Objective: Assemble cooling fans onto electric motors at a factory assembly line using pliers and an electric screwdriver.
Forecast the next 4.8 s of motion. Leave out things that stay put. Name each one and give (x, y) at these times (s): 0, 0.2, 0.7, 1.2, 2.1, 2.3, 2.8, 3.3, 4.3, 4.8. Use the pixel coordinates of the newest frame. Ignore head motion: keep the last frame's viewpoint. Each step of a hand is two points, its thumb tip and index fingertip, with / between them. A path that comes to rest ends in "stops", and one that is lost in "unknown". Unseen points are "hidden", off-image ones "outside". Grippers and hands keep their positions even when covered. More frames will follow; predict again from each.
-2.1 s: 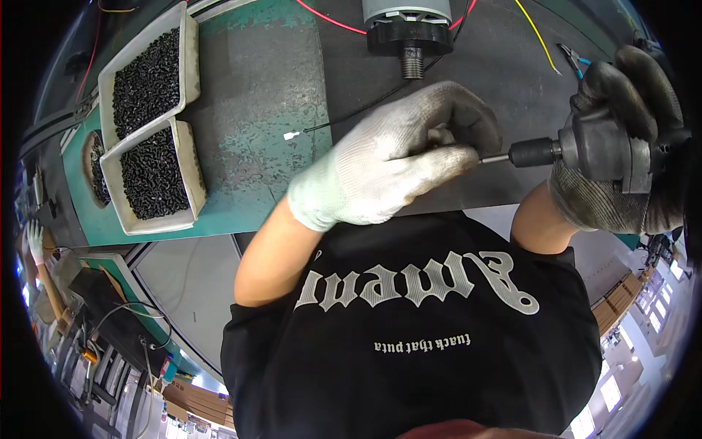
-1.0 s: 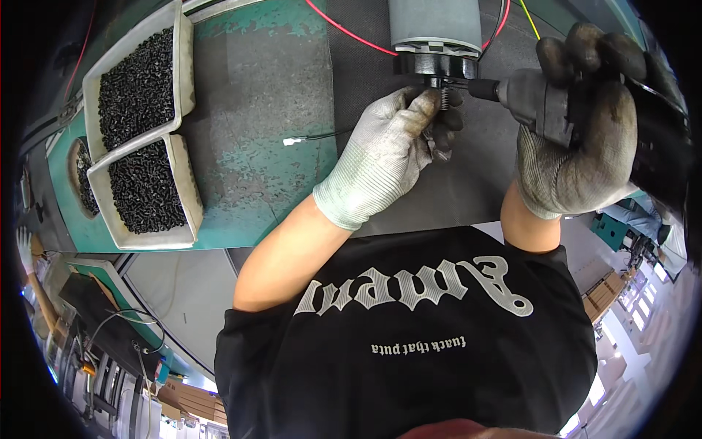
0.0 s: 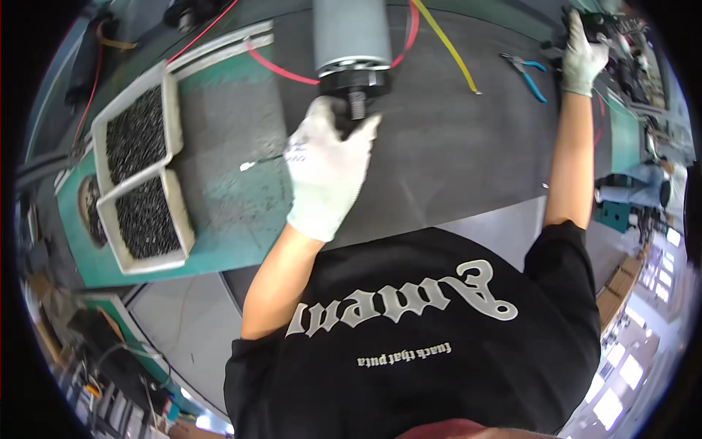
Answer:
black and grey power screwdriver: (598, 27) (569, 43) stops
blue-handled pliers: (521, 68) (521, 68) (521, 68) (521, 68) (521, 68) (521, 68) (521, 68) (521, 68) (409, 65) (404, 63)
grey motor with black fan: (351, 38) (327, 48) (336, 23) stops
left hand: (373, 121)/(350, 116) (358, 128)/(337, 124) (89, 230)/(85, 231) (95, 208)/(89, 207) (86, 219)/(87, 212) (85, 218)/(86, 210) (90, 224)/(86, 219) (88, 220)/(88, 218) (261, 67)/(294, 31) (263, 62)/(291, 32)
right hand: (573, 16)/(586, 13) (545, 26)/(561, 22) (515, 83)/(527, 68) (517, 93)/(530, 80) (517, 95)/(527, 78) (517, 95)/(527, 77) (517, 94)/(527, 78) (518, 95)/(527, 78) (447, 92)/(426, 16) (445, 82)/(407, 6)

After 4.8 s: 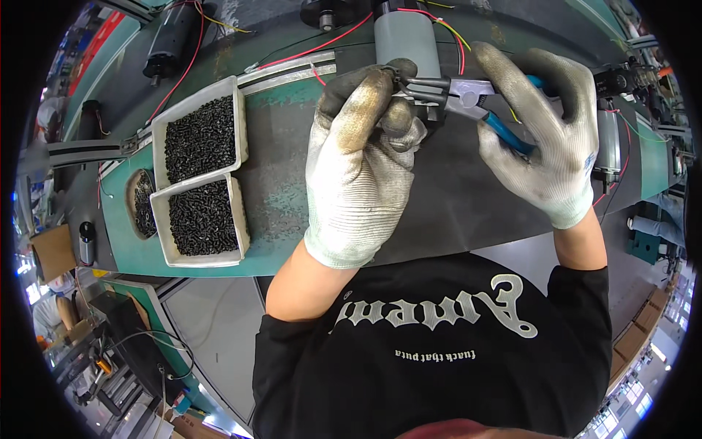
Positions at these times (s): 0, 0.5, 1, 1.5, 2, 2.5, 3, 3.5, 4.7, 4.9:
blue-handled pliers: (472, 99) (475, 5) (563, 91) (573, 150) (576, 168) (555, 81) (527, 100) stops
grey motor with black fan: (406, 46) (409, 54) (437, 82) (480, 150) (476, 155) (469, 172) (505, 78) outside (557, 14) (557, 14)
grey motor with black fan: (327, 11) (327, 11) (327, 11) (327, 11) (327, 11) (327, 11) (327, 11) (327, 11) (404, 11) (407, 89)
left hand: (360, 84)/(383, 61) outside/(361, 5) (475, 120)/outside (507, 245)/(510, 127) (509, 231)/(493, 150) (488, 188)/(499, 98) (497, 142)/(447, 53) (392, 239)/(370, 193) (197, 129)/(188, 119) (184, 142)/(174, 130)
right hand: (504, 117)/(478, 51) (478, 36)/(467, 23) (566, 137)/(527, 84) (631, 195)/(605, 113) (618, 220)/(603, 123) (546, 89)/(559, 55) (461, 109)/(469, 86) outside (382, 29)/outside (393, 101)/(449, 58)

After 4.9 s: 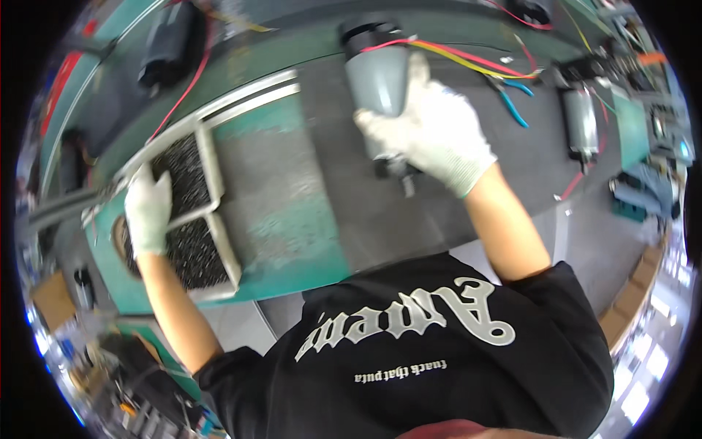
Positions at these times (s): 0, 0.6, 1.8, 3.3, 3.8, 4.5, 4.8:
black and grey power screwdriver: (581, 69) (587, 60) (556, 204) (501, 204) (535, 176) (559, 154) (580, 182)
grey motor with black fan: (382, 93) (399, 110) (399, 110) (445, 135) (428, 113) stops
left hand: (160, 175)/(149, 164) (140, 178)/(132, 169) (427, 214)/(434, 224) (459, 195)/(450, 182) (438, 183)/(452, 186) (174, 261)/(161, 251) (182, 268)/(173, 261)
right hand: (368, 115)/(425, 59) (575, 70)/(573, 46) (593, 190)/(578, 118) (565, 213)/(542, 134) unknown

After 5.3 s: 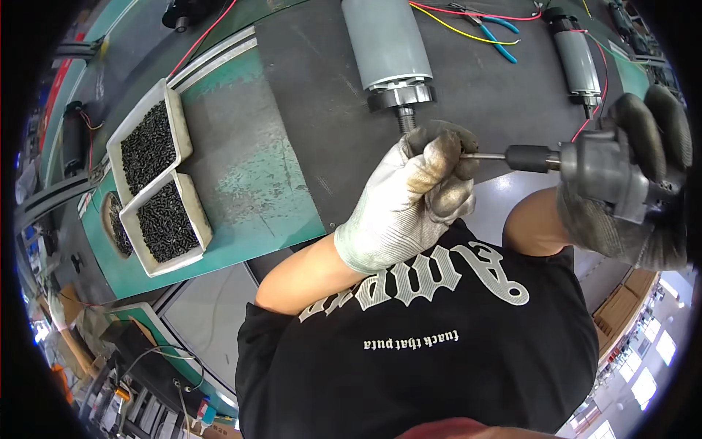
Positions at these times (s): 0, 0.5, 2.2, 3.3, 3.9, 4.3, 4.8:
black and grey power screwdriver: (620, 173) (572, 155) (524, 91) hidden hidden outside outside
grey motor with black fan: (387, 44) (387, 44) (389, 58) (354, 28) stops
left hand: (433, 137)/(473, 141) (421, 142)/(443, 154) (390, 115)/(419, 125) (158, 239)/(155, 237) (120, 213)/(113, 210) (110, 226)/(104, 207) (109, 235)/(107, 231)
right hand: (667, 185)/(668, 127) (652, 188)/(654, 140) (527, 69)/(523, 21) (505, 45)/(503, 28) (518, 61)/(540, 49) (517, 79)/(535, 58) (480, 49)/(494, 25)

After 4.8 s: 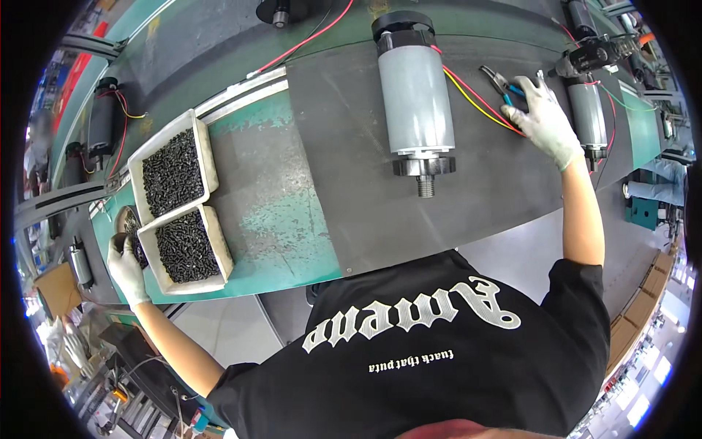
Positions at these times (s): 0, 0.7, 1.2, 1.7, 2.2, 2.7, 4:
blue-handled pliers: (505, 88) (478, 61) (471, 61) (446, 139) (463, 37) (603, 185) (491, 77)
grey motor with black fan: (416, 97) (416, 97) (416, 97) (416, 97) (408, 91) (463, 153) outside
left hand: (125, 237)/(123, 232) (398, 119)/(367, 76) (393, 110)/(391, 99) (367, 127)/(368, 124) (402, 21)/(356, 29) (483, 230)/(442, 60) (450, 287)/(461, 239)
right hand: (507, 106)/(523, 81) (426, 129)/(412, 89) (440, 111)/(428, 72) (485, 131)/(445, 73) (462, 62)/(445, 52) (602, 196)/(572, 102) outside/(471, 2)

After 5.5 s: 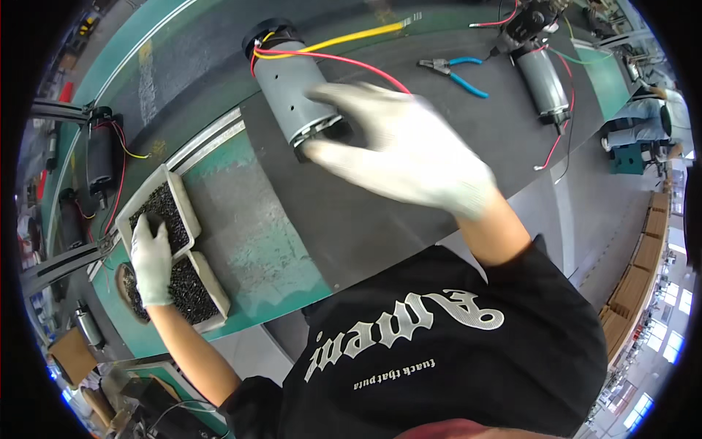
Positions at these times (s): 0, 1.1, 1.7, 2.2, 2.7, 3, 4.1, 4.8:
black and grey power screwdriver: (526, 24) (541, 165) (468, 196) (424, 92) (380, 112) (374, 119) (505, 102) (521, 147)
grey motor with black fan: (292, 88) (280, 168) (280, 168) (296, 124) (301, 119) (309, 115) (305, 102) (305, 102)
left hand: (158, 222)/(142, 210) (307, 251)/(353, 229) (352, 218)/(382, 234) (318, 170)/(323, 166) (327, 186)/(325, 175) (331, 183)/(330, 165) (165, 268)/(158, 267) (287, 262)/(298, 236)
right hand: (349, 134)/(353, 77) (590, 157)/(575, 43) (496, 171)/(491, 84) (463, 70)/(459, 14) (383, 78)/(385, 18) (369, 80)/(369, 22) (534, 79)/(523, 57) (543, 111)/(514, 71)

